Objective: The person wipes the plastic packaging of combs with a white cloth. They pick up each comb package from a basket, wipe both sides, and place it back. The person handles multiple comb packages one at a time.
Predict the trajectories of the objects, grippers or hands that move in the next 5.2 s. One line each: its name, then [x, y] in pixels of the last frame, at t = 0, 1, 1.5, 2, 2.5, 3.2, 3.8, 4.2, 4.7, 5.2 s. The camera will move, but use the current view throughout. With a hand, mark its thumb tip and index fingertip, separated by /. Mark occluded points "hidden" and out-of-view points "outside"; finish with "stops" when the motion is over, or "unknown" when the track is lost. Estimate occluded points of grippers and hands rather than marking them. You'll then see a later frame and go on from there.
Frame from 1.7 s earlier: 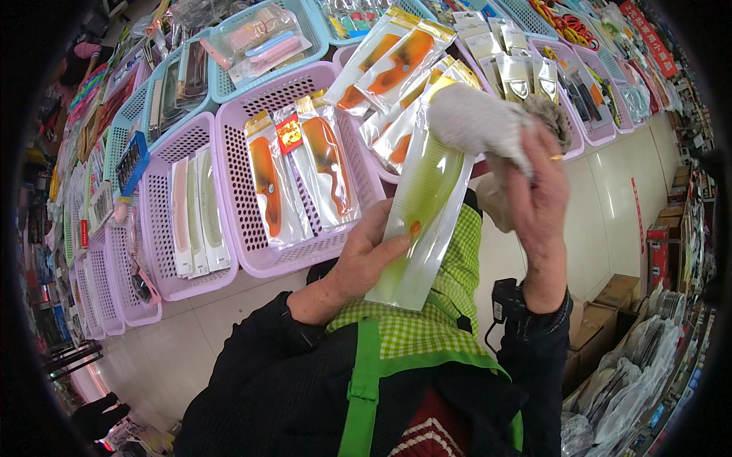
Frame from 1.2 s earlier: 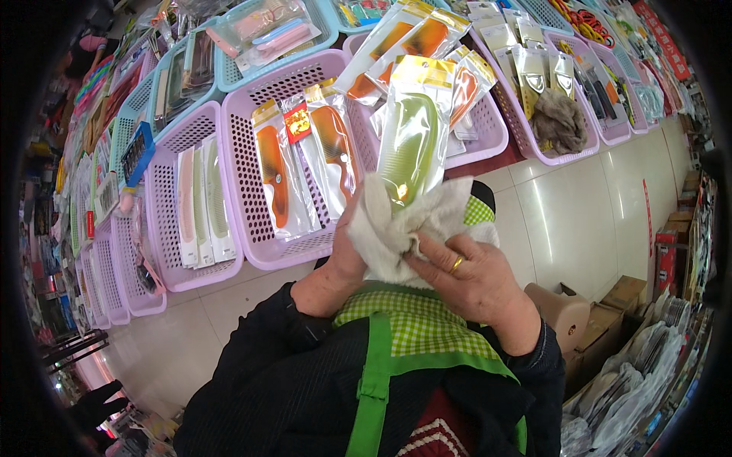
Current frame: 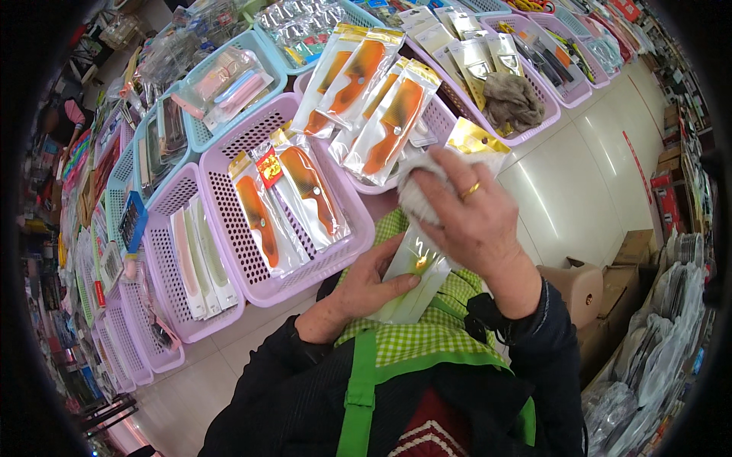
green comb in plastic package: [432, 242] [434, 199] [388, 181] [263, 196] [267, 207] [274, 199] stops
white cloth: [426, 192] [416, 228] [393, 276] [431, 259] [422, 253] [423, 252] [422, 252] [424, 250] [423, 250] [449, 254]
orange comb in plastic package: [391, 122] [391, 122] [391, 122] [391, 122] [391, 122] [391, 122] [391, 122] [404, 114] [396, 112] [465, 193]
left hand: [416, 283]/[417, 239] [366, 223]/[407, 222] [368, 224]/[382, 198] [260, 209]/[262, 195] [266, 211]/[266, 204] [262, 214]/[247, 189] [379, 159]/[347, 130] [384, 158]/[357, 143] [365, 138]/[352, 138] [422, 229]/[411, 221]
right hand: [427, 211]/[420, 178] [406, 279]/[395, 264] [413, 321]/[397, 313] [449, 269]/[434, 248] [439, 253]/[432, 236] [437, 251]/[432, 236] [439, 251]/[433, 235] [440, 251]/[432, 235] [437, 250]/[431, 235] [451, 236]/[447, 225]

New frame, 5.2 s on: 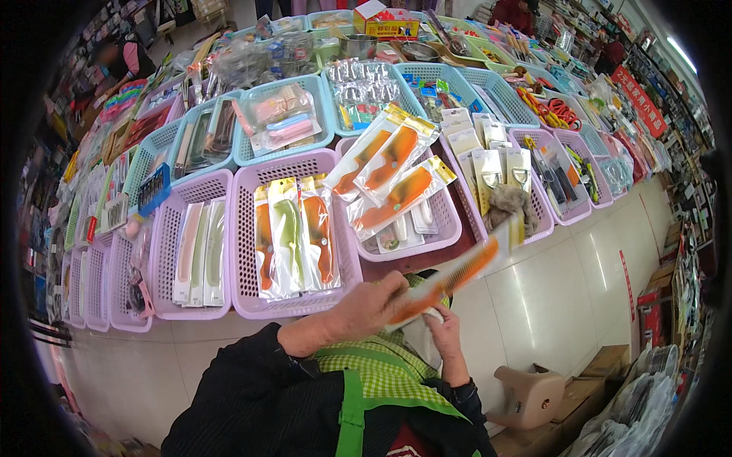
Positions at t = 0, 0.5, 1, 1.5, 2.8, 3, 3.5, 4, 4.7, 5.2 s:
white cloth: [421, 331] [440, 352] [412, 306] [439, 288] [441, 278] [456, 279] [477, 292] [428, 288] [427, 280] [408, 311]
orange comb in plastic package: [448, 278] [439, 323] [427, 322] [414, 319] [415, 309] [415, 308] [418, 307] [409, 295] [409, 304] [426, 303]
left hand: [405, 298]/[398, 290] [409, 320]/[405, 316] [394, 333]/[401, 323] [388, 339]/[395, 324] [392, 330]/[398, 316] [392, 331]/[397, 318] [386, 315]/[393, 318] [373, 300]/[384, 313] [381, 304]/[391, 315] [379, 294]/[399, 308]
right hand: [427, 316]/[426, 306] [491, 331]/[481, 318] [416, 352]/[422, 327] [436, 316]/[447, 299] [438, 299]/[444, 282] [455, 290]/[458, 282] [469, 305]/[478, 293] [397, 309]/[398, 301] [418, 305]/[416, 291] [393, 343]/[385, 328]

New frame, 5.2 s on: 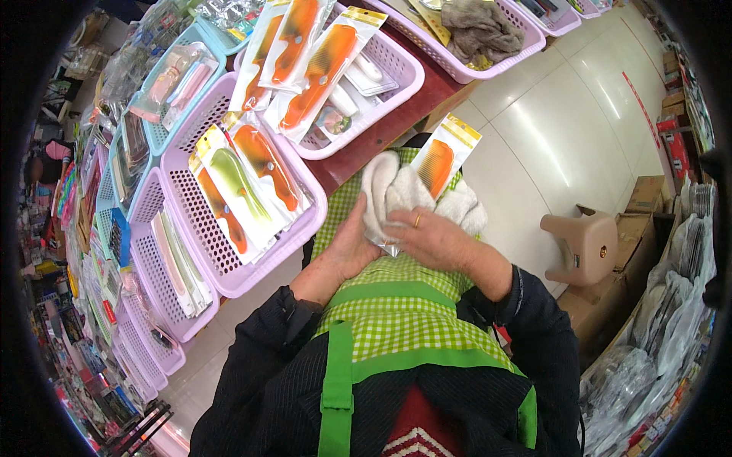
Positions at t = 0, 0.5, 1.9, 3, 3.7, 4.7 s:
white cloth: [406, 197] [395, 171] [441, 152] [491, 202] [492, 194] [441, 158]
orange comb in plastic package: [428, 177] [423, 185] [421, 199] [433, 204] [424, 185] [426, 193]
left hand: [362, 192]/[397, 197] [378, 200]/[404, 204] [394, 220]/[407, 212] [386, 247]/[406, 212] [390, 225]/[394, 202] [390, 227]/[396, 203]
right hand: [405, 243]/[388, 229] [428, 197]/[412, 180] [464, 176]/[455, 157] [488, 171]/[484, 163] [513, 165]/[509, 158] [465, 153]/[468, 135]

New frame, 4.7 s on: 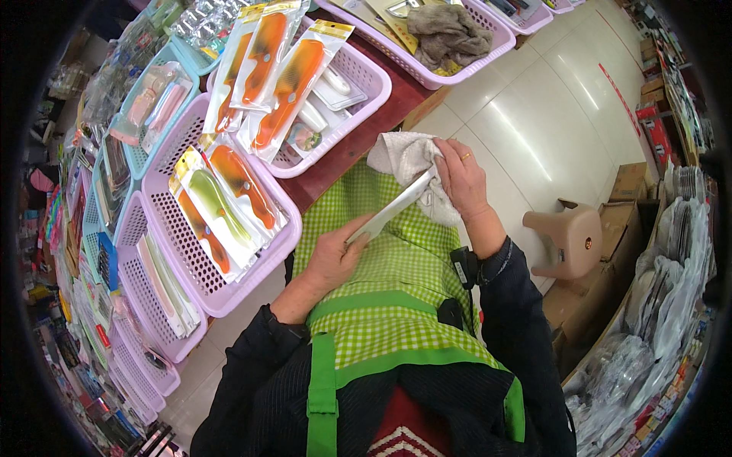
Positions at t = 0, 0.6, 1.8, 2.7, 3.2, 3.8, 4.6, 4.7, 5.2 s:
white cloth: [414, 166] [487, 163] [442, 174] [383, 175] [428, 147] [390, 202] [391, 179] [387, 220] [402, 173]
orange comb in plastic package: [400, 202] [392, 194] [385, 202] [399, 196] [398, 202] [406, 184] [409, 190] [411, 187] [402, 194]
left hand: [367, 238]/[372, 214] [352, 227]/[360, 219] [343, 225]/[353, 220] [359, 230]/[369, 227] [367, 239]/[373, 232] [359, 223]/[372, 220] [365, 205]/[388, 208] [356, 198]/[388, 204] [382, 221]/[391, 211]
right hand: [438, 159]/[440, 141] [488, 157]/[493, 143] [451, 176]/[448, 166] [408, 199]/[399, 176] [444, 164]/[444, 148] [391, 245]/[379, 222] [406, 229]/[390, 206] [404, 251]/[382, 229] [433, 192]/[419, 171]

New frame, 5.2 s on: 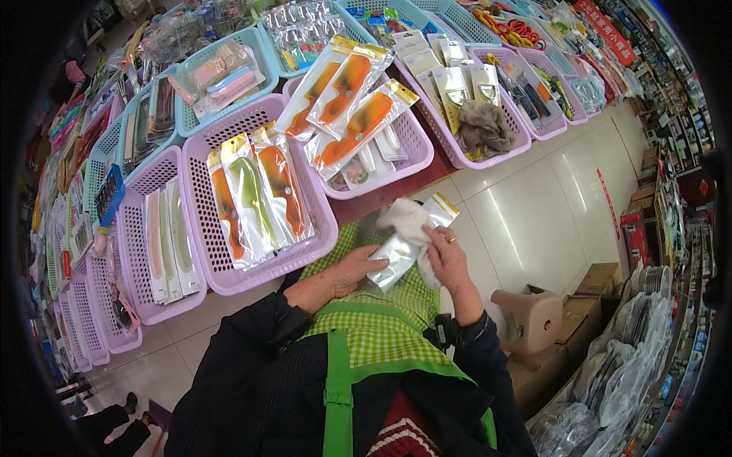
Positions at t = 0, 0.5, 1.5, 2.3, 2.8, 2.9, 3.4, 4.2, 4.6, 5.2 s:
white cloth: [412, 226] [457, 233] [439, 238] [398, 268] [414, 242] [403, 244] [438, 250] [429, 229] [453, 266] [411, 215]
orange comb in plastic package: [409, 242] [405, 245] [407, 259] [414, 247] [441, 238] [441, 238] [395, 242] [382, 235] stops
left hand: [389, 259]/[395, 254] [375, 253]/[386, 246] [382, 271]/[388, 246] [378, 249]/[387, 257] [404, 285]/[411, 263] [406, 287]/[413, 264] [398, 263]/[402, 248] [386, 246]/[388, 239] [385, 244]/[386, 239] [407, 274]/[405, 243]
right hand: [432, 249]/[426, 229] [470, 232]/[474, 214] [465, 244]/[467, 225] [420, 297]/[408, 285] [422, 274]/[419, 261] [415, 276]/[413, 263] [432, 282]/[435, 268] [428, 269]/[426, 244] [462, 269]/[469, 248] [405, 259]/[402, 241]

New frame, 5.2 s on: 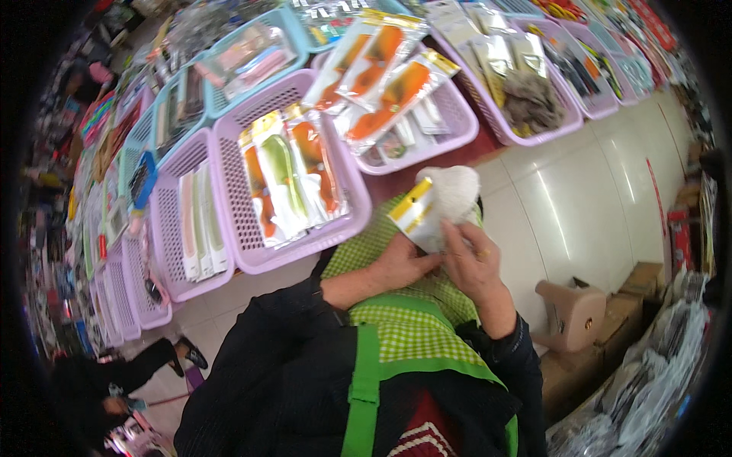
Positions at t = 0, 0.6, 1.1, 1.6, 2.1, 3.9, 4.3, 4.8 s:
white cloth: [453, 194] [517, 241] [517, 206] [481, 237] [443, 226] [447, 226] stops
orange comb in plastic package: [423, 217] [429, 210] [455, 193] [464, 226] [240, 170] [267, 203] [251, 207] [227, 177]
left hand: [446, 259]/[447, 225] [437, 231]/[446, 211] [454, 261]/[452, 247] [437, 257]/[453, 237] [228, 149]/[228, 134] [264, 230]/[270, 215] [243, 217]/[245, 196] [223, 157]/[190, 124]
right hand: [445, 243]/[442, 223] [545, 247]/[558, 222] [464, 231]/[463, 202] [512, 199]/[508, 186] [454, 239]/[448, 233] [461, 232]/[458, 229] stops

